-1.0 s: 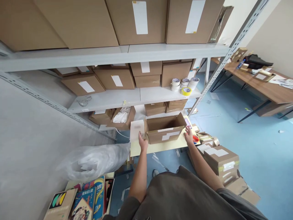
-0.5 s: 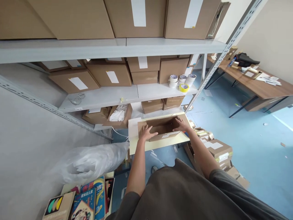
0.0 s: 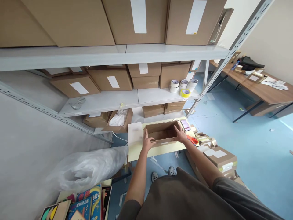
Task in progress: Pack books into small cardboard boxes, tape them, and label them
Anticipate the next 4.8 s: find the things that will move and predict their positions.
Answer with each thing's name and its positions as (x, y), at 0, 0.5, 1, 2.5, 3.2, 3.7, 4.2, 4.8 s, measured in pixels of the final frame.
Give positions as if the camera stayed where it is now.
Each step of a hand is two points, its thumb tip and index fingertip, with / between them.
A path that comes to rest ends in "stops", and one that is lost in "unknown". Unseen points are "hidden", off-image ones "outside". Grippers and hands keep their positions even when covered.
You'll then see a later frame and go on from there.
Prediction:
small cardboard box: (163, 133) (168, 131) (168, 130) (170, 134) (170, 134) (170, 134) (170, 134) (168, 129)
white book: (135, 133) (135, 133) (135, 133) hidden (129, 132) (131, 122) (168, 122) (169, 133)
right hand: (172, 138)/(174, 126) (170, 125)/(168, 118) (167, 122)/(168, 120) unknown

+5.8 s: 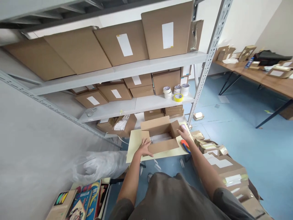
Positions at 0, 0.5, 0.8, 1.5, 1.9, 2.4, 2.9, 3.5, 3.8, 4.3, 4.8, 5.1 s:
small cardboard box: (160, 136) (159, 134) (158, 135) (158, 137) (155, 136) (154, 136) (154, 136) (155, 138) stops
orange and blue tape dispenser: (185, 145) (185, 145) (185, 145) (185, 145) (185, 145) (188, 143) (188, 143) (156, 131) (154, 131) (155, 132) (158, 132) (159, 131)
left hand: (153, 156)/(152, 142) (150, 142)/(147, 135) (150, 138)/(142, 130) (148, 134)/(146, 132) (144, 134)/(139, 133) (143, 133)/(138, 133) (145, 131)/(139, 133) (144, 133)/(139, 133) (143, 134)/(138, 131) (150, 130)/(152, 131) (153, 129)/(154, 133) (152, 128)/(153, 133)
right hand: (176, 130)/(177, 125) (171, 134)/(171, 130) (169, 131)/(173, 127) (170, 132)/(173, 126) (167, 134)/(169, 127) (190, 141)/(192, 136) (185, 145)/(185, 144) (157, 134)/(161, 133) (155, 134)/(159, 133) (157, 134)/(159, 134) stops

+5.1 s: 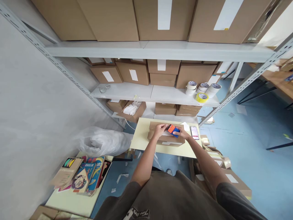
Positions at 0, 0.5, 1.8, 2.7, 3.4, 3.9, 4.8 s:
orange and blue tape dispenser: (174, 130) (173, 129) (176, 130) (198, 133) (146, 121) (142, 122) (203, 138)
left hand: (168, 124)/(167, 129) (161, 124)/(162, 128) (147, 129)/(146, 130) (153, 124)/(150, 126) unknown
right hand: (172, 133)/(173, 132) (172, 131)/(177, 131) (174, 130)/(179, 131) (196, 132)/(203, 135) (147, 120)/(156, 123) (142, 121)/(149, 122) (202, 136)/(209, 139)

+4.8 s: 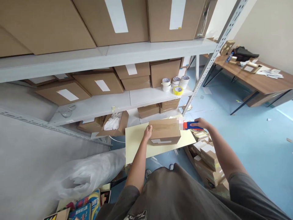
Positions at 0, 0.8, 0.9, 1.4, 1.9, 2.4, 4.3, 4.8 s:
small cardboard box: (164, 131) (143, 138) (147, 138) (160, 133) (150, 133) (138, 137) (151, 131) (152, 130)
orange and blue tape dispenser: (192, 126) (140, 133) (143, 133) (191, 128) (168, 128) (143, 127) (180, 134) (178, 133)
left hand: (150, 125)/(152, 125) (128, 132)/(130, 133) (132, 133)/(134, 133) (144, 131)/(144, 131) (133, 133)/(134, 134) (126, 128)/(127, 127) (140, 127)/(140, 127) (140, 131)/(139, 127)
right hand: (190, 124)/(196, 125) (134, 135)/(141, 133) (137, 136)/(144, 133) (187, 128)/(194, 128) unknown

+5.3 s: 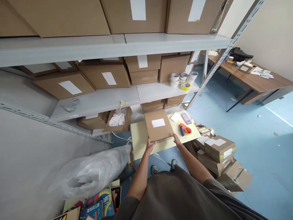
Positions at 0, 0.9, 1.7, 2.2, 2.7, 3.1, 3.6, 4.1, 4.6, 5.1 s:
white shipping label: (176, 117) (176, 115) (175, 119) (174, 119) (175, 118) (178, 113) (180, 113) (183, 111) (159, 116) (158, 119)
left hand: (158, 140)/(150, 134) (176, 114)/(172, 109) (176, 119)/(173, 114) (173, 117)/(171, 115) (174, 113)/(174, 113) (180, 108)/(178, 107) (184, 110)/(180, 111) (184, 106)/(182, 108) (163, 117)/(161, 121) (160, 122)/(159, 124)

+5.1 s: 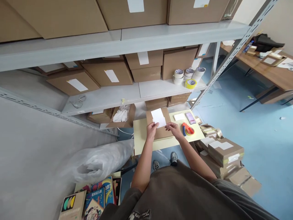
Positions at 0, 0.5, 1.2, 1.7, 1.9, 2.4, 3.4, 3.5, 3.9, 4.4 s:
white shipping label: (158, 118) (165, 114) (176, 121) (181, 120) (179, 123) (164, 119) (109, 134) (112, 131) (147, 119) (159, 124)
left hand: (159, 122)/(159, 124) (166, 119)/(164, 120) (176, 120)/(172, 118) (179, 119)/(178, 120) (180, 121)/(177, 121) (161, 116)/(161, 118) (107, 136)/(113, 137) (112, 132)/(117, 134) (150, 129)/(148, 126) (158, 127)/(155, 127)
right hand: (166, 125)/(166, 126) (175, 121)/(174, 123) (183, 119)/(181, 121) (183, 120)/(183, 122) (181, 122)/(181, 123) (168, 117)/(170, 119) (119, 119)/(124, 120) (122, 122)/(126, 124) (148, 123)/(150, 125) (164, 126)/(165, 125)

